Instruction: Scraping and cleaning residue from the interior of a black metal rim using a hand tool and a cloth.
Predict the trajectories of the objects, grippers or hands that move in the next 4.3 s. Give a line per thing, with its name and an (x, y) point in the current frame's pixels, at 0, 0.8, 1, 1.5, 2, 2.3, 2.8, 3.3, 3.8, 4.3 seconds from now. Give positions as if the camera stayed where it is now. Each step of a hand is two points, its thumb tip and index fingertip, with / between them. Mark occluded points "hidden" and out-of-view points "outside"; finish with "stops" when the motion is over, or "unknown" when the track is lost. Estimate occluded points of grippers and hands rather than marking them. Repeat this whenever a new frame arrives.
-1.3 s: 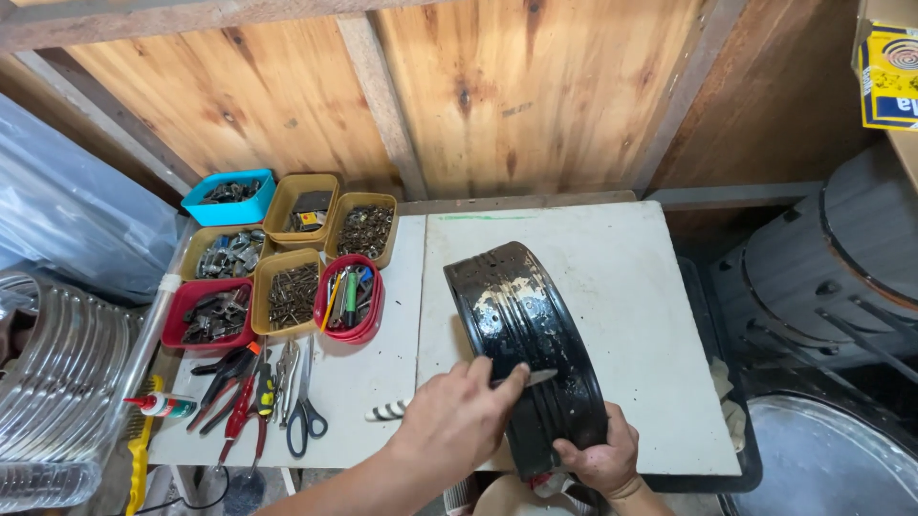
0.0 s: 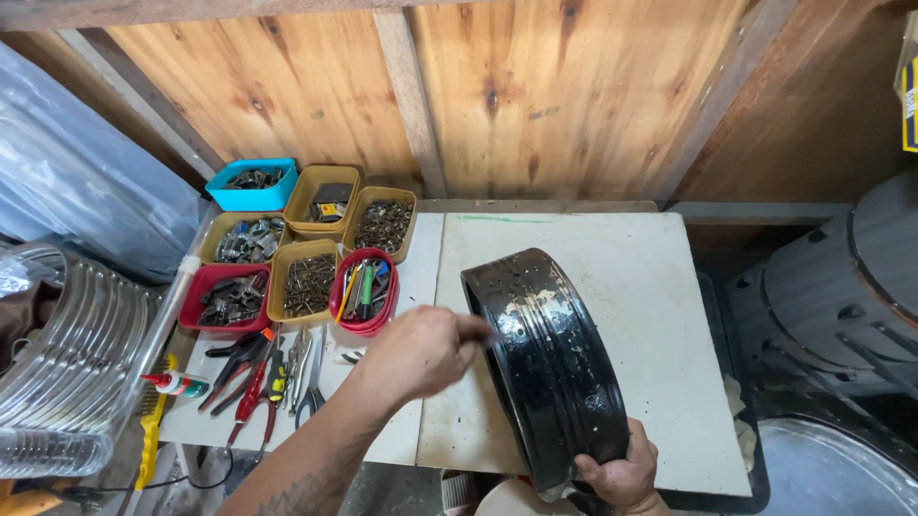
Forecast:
black metal rim: (546, 367) (532, 346) (536, 350) (531, 349) stops
knife with black-and-white striped handle: (423, 348) (418, 361) (427, 377) (413, 382) (429, 398) (428, 391) (439, 404) (438, 390) (436, 387) (451, 398)
left hand: (478, 340)/(499, 338) (461, 352)/(485, 323) (468, 372)/(492, 341) (451, 377)/(486, 340) (462, 395)/(498, 357) (464, 385)/(489, 346) (482, 404)/(500, 364) (480, 391)/(499, 348) (472, 373)/(500, 334) (495, 397)/(513, 362)
right hand: (579, 459)/(609, 423) (572, 443)/(590, 412) (583, 428)/(595, 390) (568, 394)/(581, 386) (562, 381)/(574, 373) (563, 384)/(578, 382) (563, 383)/(576, 376) stops

